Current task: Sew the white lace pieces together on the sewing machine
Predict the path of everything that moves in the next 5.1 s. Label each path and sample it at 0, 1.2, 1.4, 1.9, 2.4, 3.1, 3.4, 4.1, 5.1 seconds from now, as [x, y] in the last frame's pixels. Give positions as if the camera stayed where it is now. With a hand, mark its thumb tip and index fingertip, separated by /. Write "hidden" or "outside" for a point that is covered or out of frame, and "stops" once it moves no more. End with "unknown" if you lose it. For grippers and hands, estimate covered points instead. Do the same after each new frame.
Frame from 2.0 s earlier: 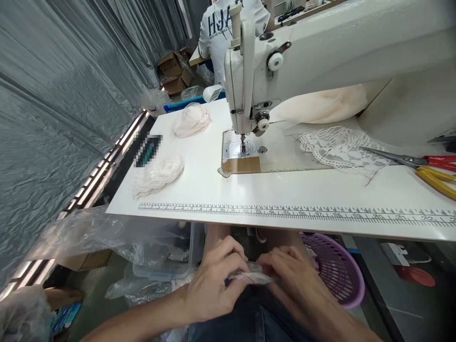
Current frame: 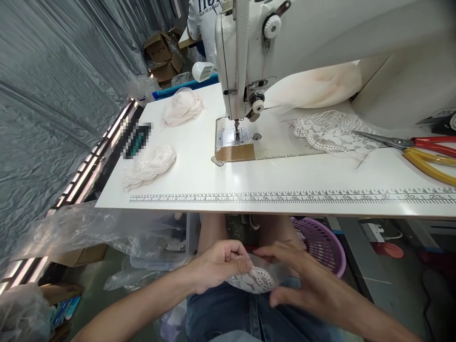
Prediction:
white lace piece with mesh lining: [256, 276] [250, 283] [247, 285] [247, 284] [239, 281] [241, 275] [241, 272] [236, 266] [272, 179]
left hand: [258, 261]/[247, 266] [244, 295]/[244, 282] [240, 295]/[240, 284] [244, 293]/[242, 289] [232, 298]/[232, 286] [246, 289]/[242, 281] [232, 282]/[229, 278] [226, 275]/[223, 270] [251, 189]/[251, 190]
right hand: [272, 295]/[266, 266] [254, 285]/[260, 293] [258, 298]/[261, 298] [250, 302]/[248, 292] [246, 286]/[255, 293] [243, 282]/[249, 287] [250, 285]/[255, 286] [246, 272]/[254, 279] unknown

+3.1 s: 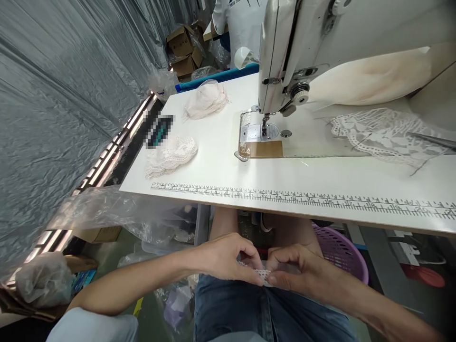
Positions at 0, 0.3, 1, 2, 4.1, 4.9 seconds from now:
white lace piece with mesh lining: [262, 274] [261, 271] [257, 264] [315, 176] [262, 129] [263, 144]
left hand: [268, 289]/[262, 280] [253, 280]/[248, 275] [248, 271]/[242, 266] [288, 185]/[287, 187] [255, 131]/[258, 132] [255, 166]/[261, 164]
right hand: [265, 281]/[270, 288] [272, 285]/[275, 288] [269, 271]/[276, 280] unknown

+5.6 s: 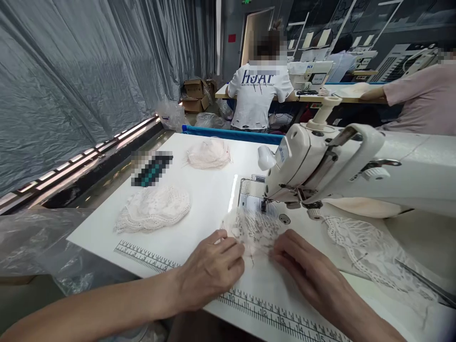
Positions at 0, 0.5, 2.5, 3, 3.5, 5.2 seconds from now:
white lace piece with mesh lining: [255, 236] [247, 243] [258, 274] [246, 264] [249, 265] [247, 268]
left hand: [242, 264]/[242, 265] [236, 274]/[234, 279] [238, 298]/[241, 298] [219, 281]/[223, 281] [217, 284]/[216, 289] [215, 298]/[223, 292]
right hand: [278, 254]/[277, 264] [254, 260]/[260, 273] unknown

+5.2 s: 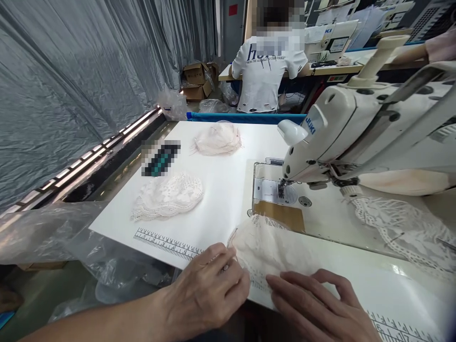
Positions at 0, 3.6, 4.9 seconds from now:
white lace piece with mesh lining: [269, 251] [277, 189] [252, 237]
left hand: [239, 280]/[246, 273] [269, 204]/[265, 211] [242, 266]/[244, 270]
right hand: [291, 323]/[269, 298] [303, 215]/[287, 210] [260, 264]/[253, 260]

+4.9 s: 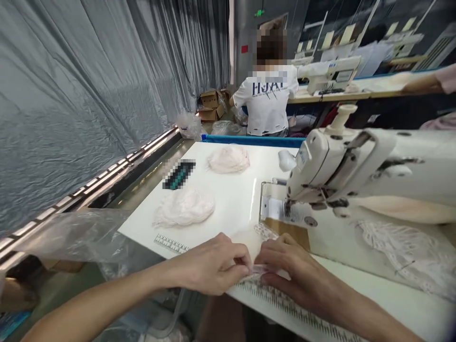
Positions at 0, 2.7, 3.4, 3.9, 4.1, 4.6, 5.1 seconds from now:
white lace piece with mesh lining: [255, 249] hidden outside outside outside outside outside
white lace piece with mesh lining: [406, 253] [340, 301] outside outside outside outside outside
right hand: [262, 275]/[256, 271] outside/[312, 316] outside outside outside outside outside

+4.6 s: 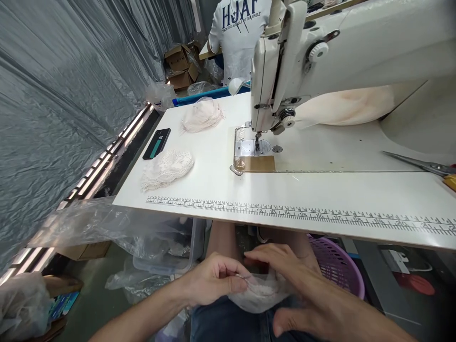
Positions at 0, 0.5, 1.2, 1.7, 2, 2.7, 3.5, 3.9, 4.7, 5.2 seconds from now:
white lace piece with mesh lining: [256, 293] [253, 290] [254, 293] [261, 303] [256, 302] [263, 300] [265, 303] [274, 304] [268, 302] [257, 303]
white lace piece with mesh lining: [260, 291] [256, 290] [257, 293] [263, 303] [258, 302] [265, 300] [266, 302] [276, 304] [270, 302] [259, 302]
left hand: [253, 286]/[259, 287] [255, 308]/[257, 286] [251, 287]/[249, 288] [251, 300]/[248, 296] [251, 297]/[248, 295] [257, 319]/[259, 295] [264, 307]/[264, 297] [259, 312]/[260, 302] [257, 317]/[257, 301] [257, 305]/[252, 299]
right hand: [271, 317]/[251, 259] [265, 294]/[270, 297] [271, 310]/[270, 299] [276, 307]/[279, 318] [276, 310]/[273, 315] [271, 311]/[272, 316] [273, 305]/[282, 320] [287, 308]/[291, 319] [277, 311]/[282, 311] [269, 304]/[271, 297]

